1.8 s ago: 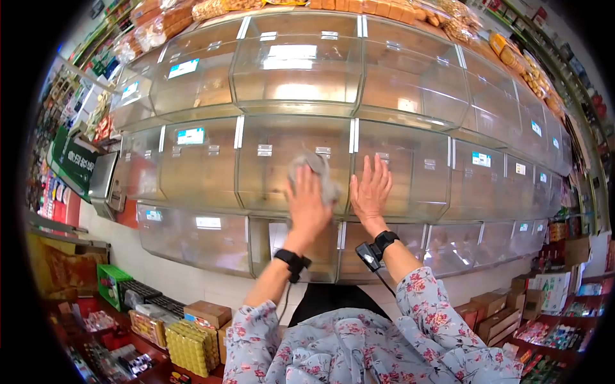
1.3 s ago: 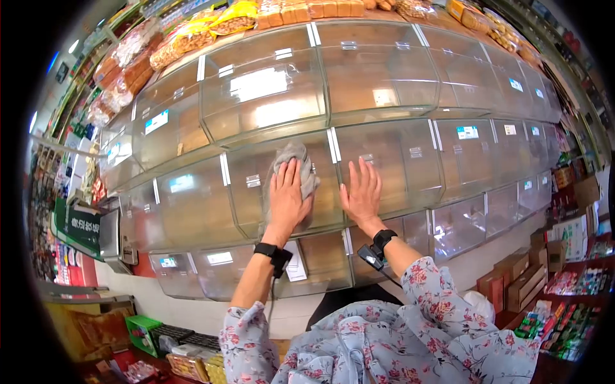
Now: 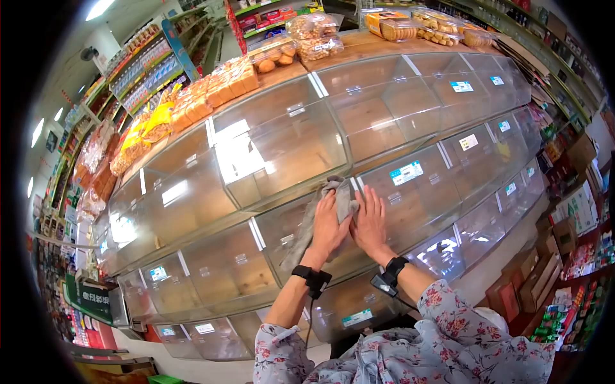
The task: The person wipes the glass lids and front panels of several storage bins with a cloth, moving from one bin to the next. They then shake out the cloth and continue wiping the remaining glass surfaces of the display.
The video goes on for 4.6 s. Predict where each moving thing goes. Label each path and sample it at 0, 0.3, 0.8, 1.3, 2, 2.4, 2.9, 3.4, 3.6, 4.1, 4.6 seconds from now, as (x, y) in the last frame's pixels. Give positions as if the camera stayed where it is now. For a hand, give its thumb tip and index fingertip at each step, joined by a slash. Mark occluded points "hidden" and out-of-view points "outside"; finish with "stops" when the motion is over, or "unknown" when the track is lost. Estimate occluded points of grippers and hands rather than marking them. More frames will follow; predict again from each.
gray cleaning cloth: (327, 209) (264, 192) (302, 126) (237, 135) (305, 122) (240, 156) (279, 124) (233, 176) (277, 156) (311, 107) (321, 137)
left hand: (350, 210)/(339, 193) (222, 187)/(238, 173) (324, 136)/(301, 116) (248, 123)/(220, 122) (318, 132)/(307, 108) (248, 164)/(236, 147) (298, 134)/(282, 108) (246, 187)/(232, 164) (293, 187)/(281, 158) (327, 100)/(305, 80) (342, 152)/(328, 121)

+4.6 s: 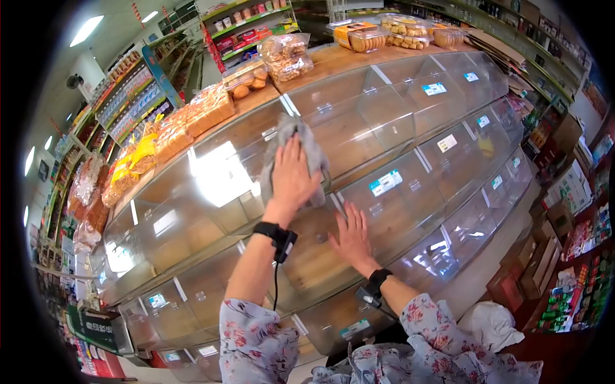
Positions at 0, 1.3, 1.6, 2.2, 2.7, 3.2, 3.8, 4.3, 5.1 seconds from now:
gray cleaning cloth: (296, 158) (288, 235) (269, 274) (294, 269) (335, 254) (339, 222) (278, 286) (340, 278) (365, 210)
left hand: (317, 170)/(301, 142) (300, 248)/(289, 223) (292, 297)/(273, 275) (309, 302)/(299, 270) (353, 280)/(345, 245) (357, 234)/(336, 209) (291, 282)/(262, 290) (337, 270)/(341, 276) (381, 208)/(358, 204)
right hand: (330, 235)/(338, 211) (346, 226)/(351, 208) (343, 227)/(350, 209) (402, 228)/(410, 211) (434, 193)/(440, 178) (425, 190)/(432, 171) stops

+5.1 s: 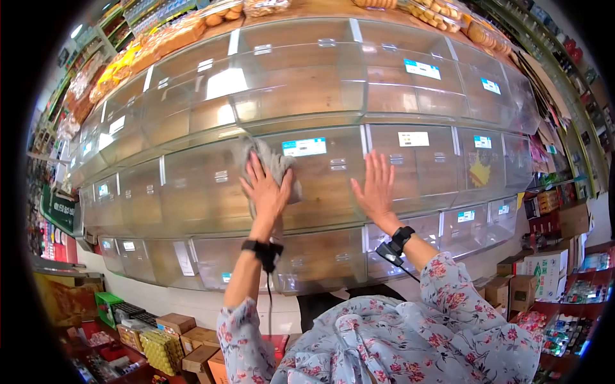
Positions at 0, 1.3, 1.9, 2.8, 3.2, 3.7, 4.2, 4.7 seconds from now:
gray cleaning cloth: (269, 168) (358, 187) (256, 171) (333, 52) (250, 54) (316, 33) (303, 63) (335, 71)
left hand: (287, 173)/(266, 159) (361, 224)/(367, 194) (253, 174)/(252, 158) (355, 69)/(351, 44) (267, 54)/(244, 42) (341, 39)/(326, 18) (321, 79)/(313, 55) (355, 95)/(348, 65)
right hand: (354, 180)/(369, 155) (378, 163)/(386, 147) (366, 171)/(389, 146) (376, 156)/(391, 139) (393, 56)/(406, 41) stops

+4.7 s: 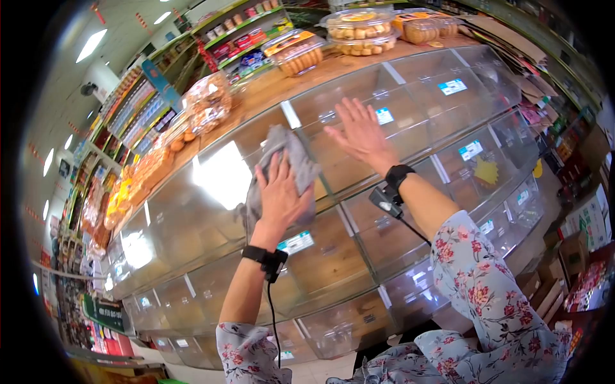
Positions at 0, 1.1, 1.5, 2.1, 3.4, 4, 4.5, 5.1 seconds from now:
gray cleaning cloth: (283, 173) (372, 96) (326, 107) (381, 95) (400, 136) (314, 193) (383, 213) (419, 194)
left hand: (311, 187)/(294, 160) (399, 93)/(376, 71) (338, 97)/(316, 90) (404, 104)/(389, 82) (419, 155)/(413, 136) (320, 214)/(327, 187) (410, 226)/(392, 204) (434, 196)/(417, 167)
right hand: (329, 130)/(342, 104) (403, 102)/(411, 77) (403, 101)/(412, 77) (404, 96)/(414, 76) (409, 93)/(415, 79) (411, 93)/(418, 79) (407, 96)/(415, 82) (408, 94)/(413, 78)

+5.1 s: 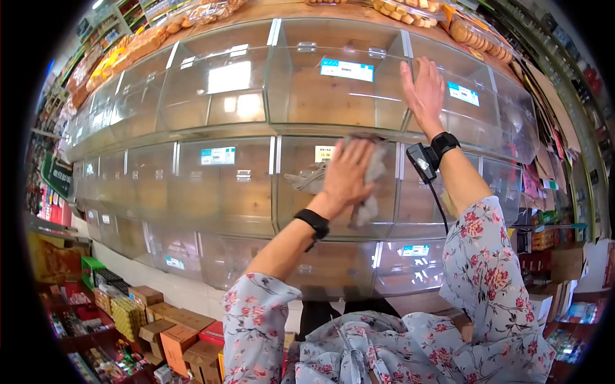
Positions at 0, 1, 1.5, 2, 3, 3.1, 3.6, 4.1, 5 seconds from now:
gray cleaning cloth: (357, 171) (292, 178) (269, 192) (366, 183) (384, 186) (382, 187) (357, 196) (388, 219) (451, 166)
left hand: (373, 183)/(371, 144) (312, 183)/(282, 156) (280, 192)/(249, 176) (378, 217)/(374, 186) (395, 206)/(394, 180) (392, 202)/(386, 177) (337, 187)/(341, 176) (370, 217)/(371, 204) (468, 179)/(473, 160)
right hand: (402, 67)/(420, 59) (400, 69)/(421, 59) (406, 64)/(428, 58) (388, 64)/(392, 50) (461, 175)/(475, 164) (462, 174)/(475, 163) (460, 175)/(474, 164) (460, 175)/(473, 164) (475, 178)/(485, 167)

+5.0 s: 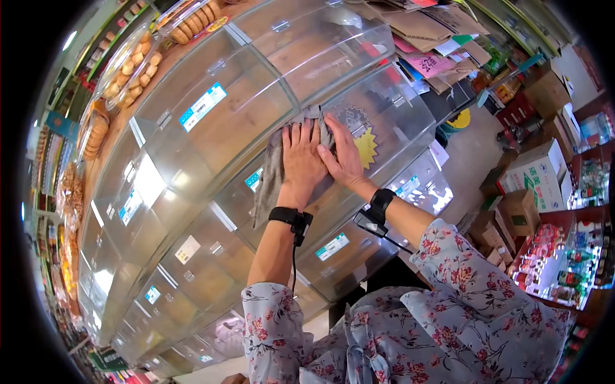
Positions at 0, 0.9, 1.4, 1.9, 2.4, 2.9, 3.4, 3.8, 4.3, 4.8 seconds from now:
gray cleaning cloth: (291, 154) (332, 166) (304, 221) (296, 247) (359, 183) (380, 101) (389, 99) (391, 121) (410, 132) (409, 154)
left hand: (325, 146)/(316, 119) (362, 163)/(332, 140) (329, 223)/(301, 204) (306, 226)/(283, 259) (389, 190)/(376, 172) (403, 100)/(384, 83) (397, 97)/(381, 74) (411, 121)/(388, 102) (420, 156)/(425, 134) (417, 167)/(427, 149)
right hand: (322, 147)/(329, 119) (350, 127)/(336, 119) (331, 144)/(330, 120) (329, 151)/(329, 126) (351, 139)/(342, 120) (421, 94)/(420, 85) (426, 90)/(420, 91) (431, 85)/(422, 95) (423, 88)/(416, 77) (433, 84)/(417, 78)

